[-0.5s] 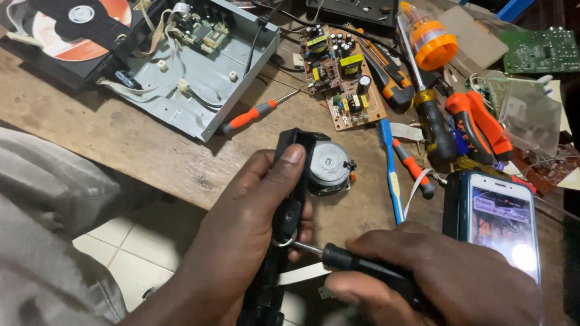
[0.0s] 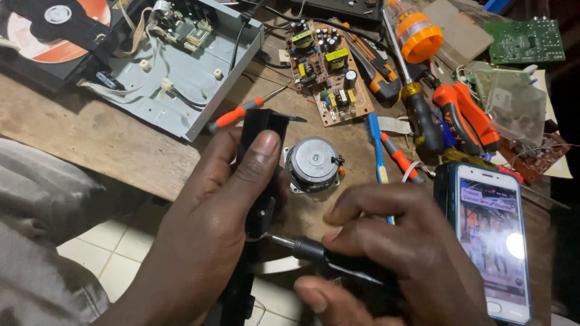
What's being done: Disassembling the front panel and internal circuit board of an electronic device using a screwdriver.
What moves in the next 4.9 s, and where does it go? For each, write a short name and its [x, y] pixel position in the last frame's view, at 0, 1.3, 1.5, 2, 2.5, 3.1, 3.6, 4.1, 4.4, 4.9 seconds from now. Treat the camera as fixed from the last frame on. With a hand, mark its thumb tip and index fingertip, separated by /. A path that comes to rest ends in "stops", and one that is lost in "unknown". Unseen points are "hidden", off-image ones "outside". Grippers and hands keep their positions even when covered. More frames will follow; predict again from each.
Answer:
black plastic front panel: [258, 210] [273, 214] [283, 225] [272, 215] [271, 216] [274, 219] [265, 214] [256, 195] [248, 190] [312, 184]
black-handled screwdriver: [337, 262] [348, 265] [355, 269] [345, 258] [335, 259] [349, 264] [346, 262] [346, 258] [307, 268] [306, 275]
left hand: [268, 139]/[282, 144] [281, 155]/[290, 175] [282, 156]/[291, 175] [276, 151]/[283, 176] [275, 148]/[284, 177] [275, 152]/[283, 175] [264, 139]/[284, 132] [245, 128]/[286, 141] [238, 125]/[279, 141] [290, 168]/[304, 177]
right hand: [307, 277]/[323, 245] [293, 271]/[333, 250] [301, 271]/[329, 249] [301, 268]/[329, 228] [291, 266]/[331, 247] [315, 270]/[339, 250] [314, 267]/[337, 233] [311, 255]/[316, 231] [279, 281]/[288, 230] [293, 270]/[293, 261]

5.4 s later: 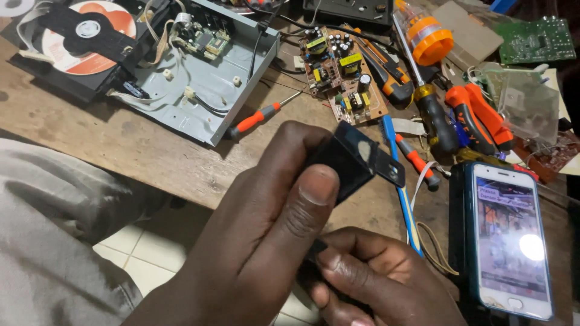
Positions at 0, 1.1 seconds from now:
black plastic front panel: [343, 181] [312, 185]
black-handled screwdriver: [331, 276] [362, 287]
left hand: [328, 172]/[340, 178] [356, 202]/[338, 166]
right hand: [326, 258]/[309, 263] [328, 266]/[319, 225]

